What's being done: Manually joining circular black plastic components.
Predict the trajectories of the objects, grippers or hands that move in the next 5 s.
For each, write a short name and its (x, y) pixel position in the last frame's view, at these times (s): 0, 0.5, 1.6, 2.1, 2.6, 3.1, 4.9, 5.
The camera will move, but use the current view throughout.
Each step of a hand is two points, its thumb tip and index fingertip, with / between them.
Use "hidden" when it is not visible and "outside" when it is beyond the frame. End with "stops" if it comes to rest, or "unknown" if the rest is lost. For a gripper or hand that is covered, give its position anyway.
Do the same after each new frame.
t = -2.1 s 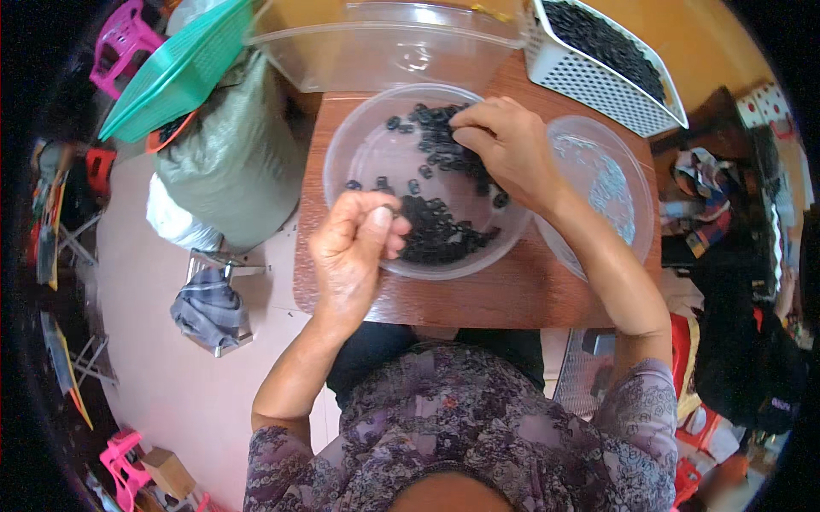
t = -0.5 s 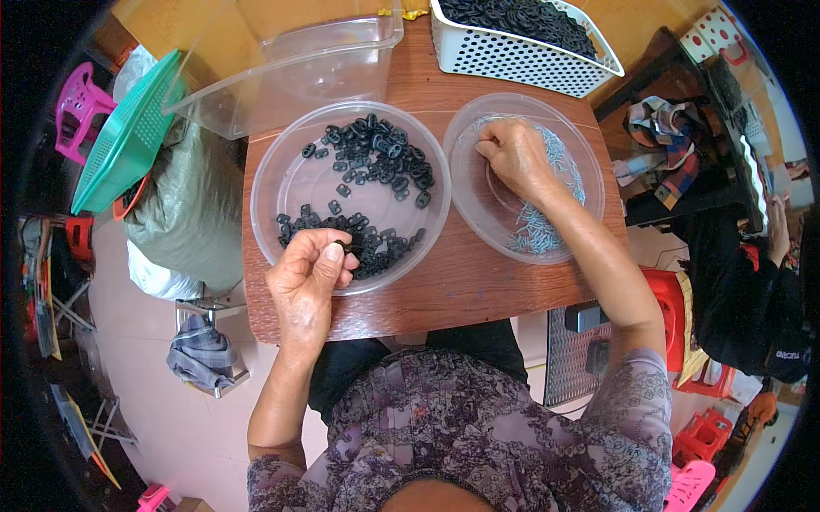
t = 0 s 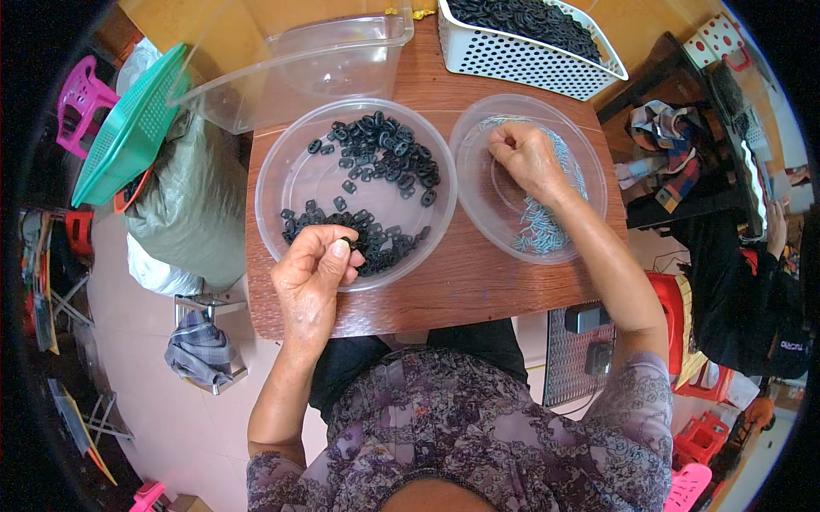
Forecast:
small black plastic insert: (347, 242) (349, 243) (349, 242) (353, 241) (350, 242) (352, 242) (339, 224) (338, 225)
left hand: (344, 238)/(349, 234) (346, 239)/(350, 234) (345, 241)/(353, 237) (350, 241)/(357, 237) (348, 241)/(356, 237) (347, 241)/(355, 237) (340, 224)/(341, 218) (338, 225)/(340, 218)
right hand: (495, 145)/(501, 147) (497, 140)/(495, 133) (472, 144)/(478, 142) (467, 142)/(475, 141) (478, 142)/(476, 135) (473, 151)/(467, 146) (361, 242)/(365, 236) (360, 242)/(365, 236)

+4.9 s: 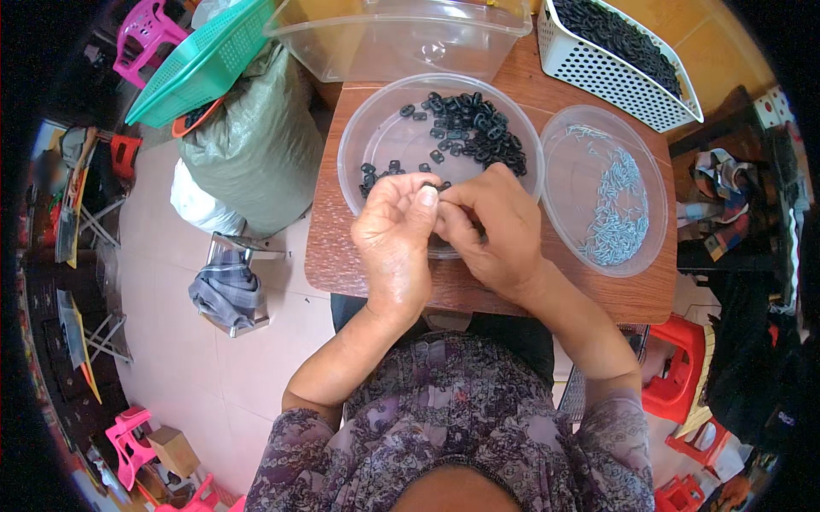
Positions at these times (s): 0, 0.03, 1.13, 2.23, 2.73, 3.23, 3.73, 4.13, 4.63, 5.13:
small black plastic insert: (430, 187) (429, 187) (433, 199) (419, 190) (400, 181) (388, 187) (384, 188) (380, 190) (413, 181) (434, 190)
black oval plastic ring: (407, 110) (407, 110) (407, 110) (407, 110) (407, 110) (407, 110) (392, 124) (401, 136) (442, 167) (458, 180)
small metal pin: hidden hidden (444, 197) (425, 187) (411, 179) (401, 183) (395, 185) (390, 187) (421, 181) (444, 190)
left hand: (432, 187)/(434, 181) (431, 187)/(432, 182) (431, 201)/(437, 192) (419, 192)/(425, 185) (397, 184)/(404, 174) (388, 188)/(394, 180) (384, 188)/(388, 182) (377, 191)/(384, 181) (408, 188)/(413, 172) (432, 196)/(434, 177)
right hand: (449, 210)/(457, 203) (448, 209)/(456, 204) (455, 195)/(450, 194) (438, 194)/(440, 198) (415, 110)/(420, 103) (406, 117)/(406, 107) (402, 126)/(403, 116) (416, 140)/(418, 128) (459, 169)/(440, 153) (477, 178)/(459, 167)

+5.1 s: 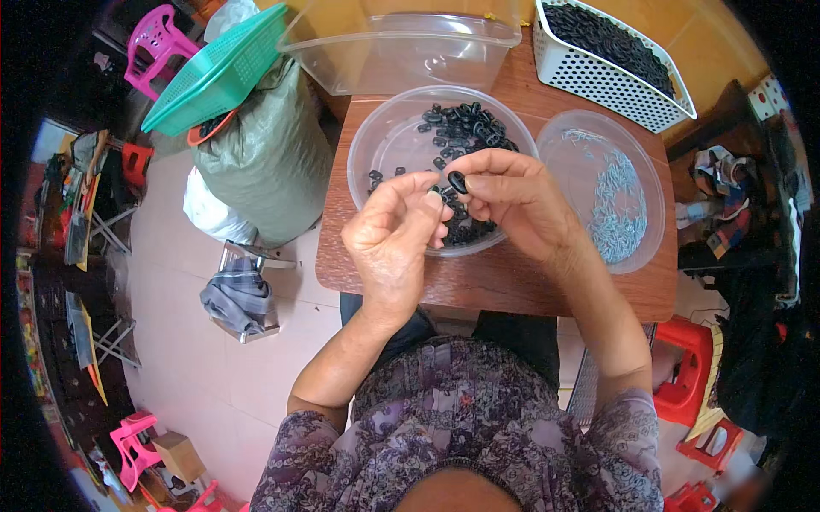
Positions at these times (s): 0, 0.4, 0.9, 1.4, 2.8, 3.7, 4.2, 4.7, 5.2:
small black plastic insert: (434, 191) (436, 194) (440, 195) (442, 196) (451, 198) (461, 202) (460, 205) (458, 210) (460, 215)
black oval plastic ring: (457, 182) (454, 186) (452, 188) (451, 192) (453, 196) (463, 200) (462, 203) (460, 209) (461, 214)
left hand: (433, 196)/(435, 179) (435, 197)/(436, 183) (440, 200)/(438, 184) (447, 202)/(439, 181) (447, 206)/(444, 178) (460, 211)/(455, 186) (452, 213)/(446, 189) (451, 221)/(439, 203) (448, 225)/(447, 207)
right hand: (474, 179)/(457, 170) (469, 189)/(456, 173) (465, 195)/(456, 176) (461, 198)/(453, 185) (460, 219)/(462, 190) (468, 218)/(472, 187) (465, 221)/(468, 192) (460, 222)/(470, 196) (464, 222)/(467, 204)

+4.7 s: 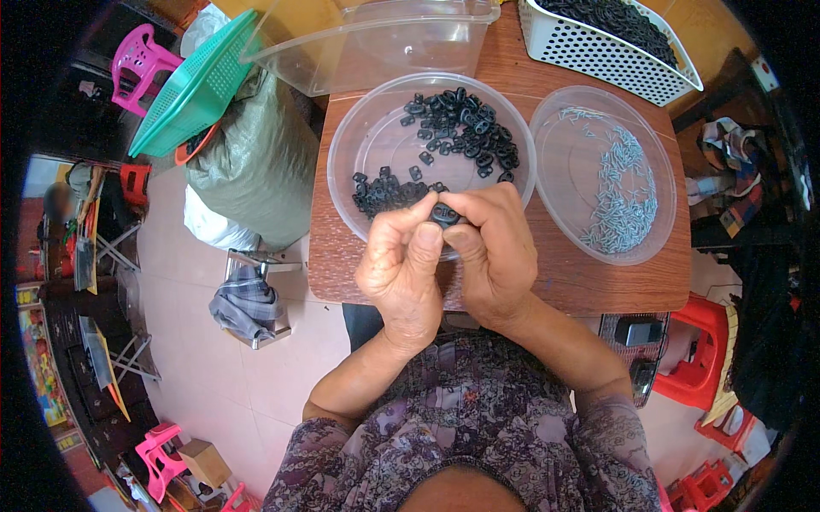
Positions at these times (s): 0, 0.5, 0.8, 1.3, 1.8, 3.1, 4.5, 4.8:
small black plastic insert: (443, 215) (445, 221) (528, 156) hidden hidden hidden hidden hidden
black oval plastic ring: (443, 215) (445, 221) (528, 156) hidden hidden hidden hidden hidden
left hand: (435, 228)/(424, 207) (432, 234)/(430, 212) (411, 168)/(407, 153) (420, 167)/(424, 154) (427, 177)/(421, 156) (429, 197)/(431, 198) (423, 191)/(427, 187) (422, 200)/(429, 191)
right hand: (445, 228)/(454, 199) (450, 228)/(451, 208) (539, 166)/(536, 151) (644, 2)/(644, 1) (528, 132)/(522, 121) (568, 124)/(566, 118) (522, 167)/(523, 161) (455, 206)/(455, 187)

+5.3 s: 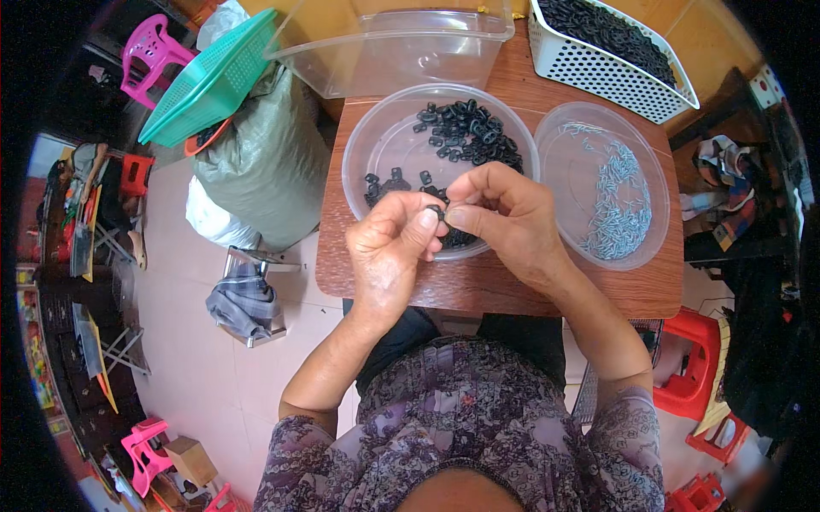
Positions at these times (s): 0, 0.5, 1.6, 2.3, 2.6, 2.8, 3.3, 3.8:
small black plastic insert: (434, 211) (433, 217) (426, 206) (427, 202) (421, 197) (419, 193) (408, 183) (400, 184)
small metal pin: (445, 211) (443, 216) (432, 203) (432, 201) (429, 195) (426, 192) (420, 183) (411, 182)
left hand: (432, 210)/(438, 205) (431, 214)/(438, 213) (428, 207)/(433, 207) (428, 206)/(437, 201) (424, 198)/(429, 194) (419, 195)/(425, 191) (404, 184)/(409, 179) (399, 185)/(405, 179)
right hand: (455, 215)/(455, 194) (452, 219)/(450, 197) (446, 197)/(442, 189) (447, 196)/(446, 193) (435, 189)/(438, 188) (431, 188)/(435, 185) (441, 121)/(436, 112) (434, 141)/(431, 135)

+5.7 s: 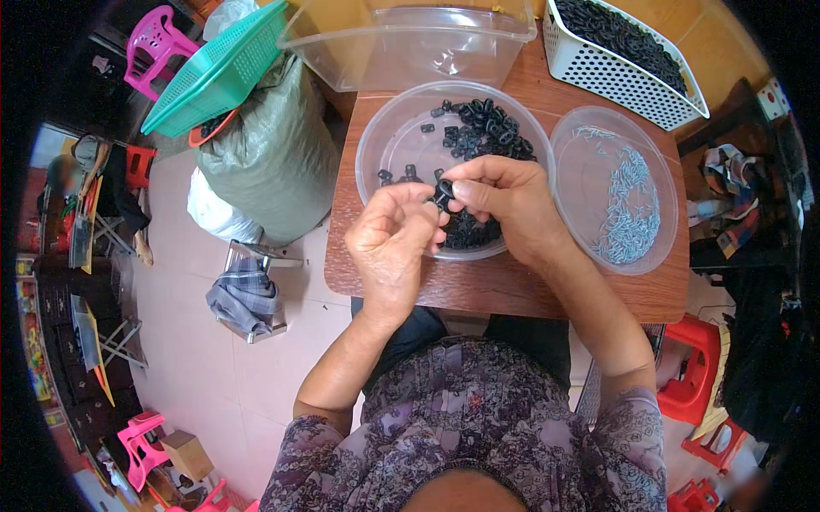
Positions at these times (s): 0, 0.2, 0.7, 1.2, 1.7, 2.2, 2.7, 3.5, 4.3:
left hand: (427, 209)/(429, 191) (429, 211)/(428, 193) (428, 211)/(427, 193) (430, 216)/(429, 197) (430, 214)/(429, 196) (433, 212)/(431, 195) (432, 209)/(427, 186) (441, 204)/(433, 181) (446, 205)/(443, 183)
right hand: (459, 189)/(448, 177) (456, 192)/(448, 181) (455, 192)/(448, 179) (459, 192)/(449, 181) (456, 189)/(449, 185) (459, 194)/(450, 182) (460, 198)/(450, 183) (465, 198)/(455, 187) (468, 206)/(459, 191)

